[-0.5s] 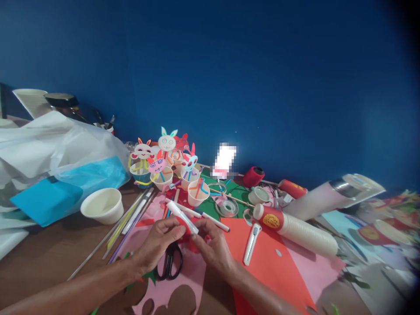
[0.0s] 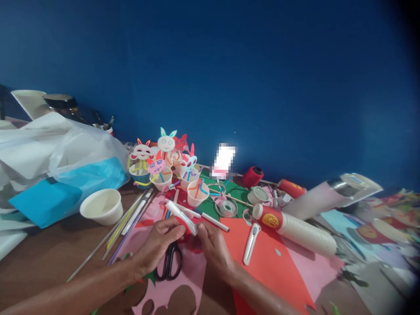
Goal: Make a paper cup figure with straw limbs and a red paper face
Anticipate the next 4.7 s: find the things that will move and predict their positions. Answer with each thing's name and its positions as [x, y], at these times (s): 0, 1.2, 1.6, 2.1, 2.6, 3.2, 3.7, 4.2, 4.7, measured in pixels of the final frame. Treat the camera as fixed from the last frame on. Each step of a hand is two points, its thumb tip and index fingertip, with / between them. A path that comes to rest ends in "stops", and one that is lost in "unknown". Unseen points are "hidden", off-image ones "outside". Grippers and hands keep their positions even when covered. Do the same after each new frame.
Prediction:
right hand: [200, 224]/[193, 242] [199, 227]/[192, 246] [202, 221]/[192, 251] [190, 234]/[194, 235] [191, 233]/[196, 234] [197, 226]/[193, 241] [197, 224]/[193, 242] [195, 226]/[194, 237] [192, 230]/[195, 230]

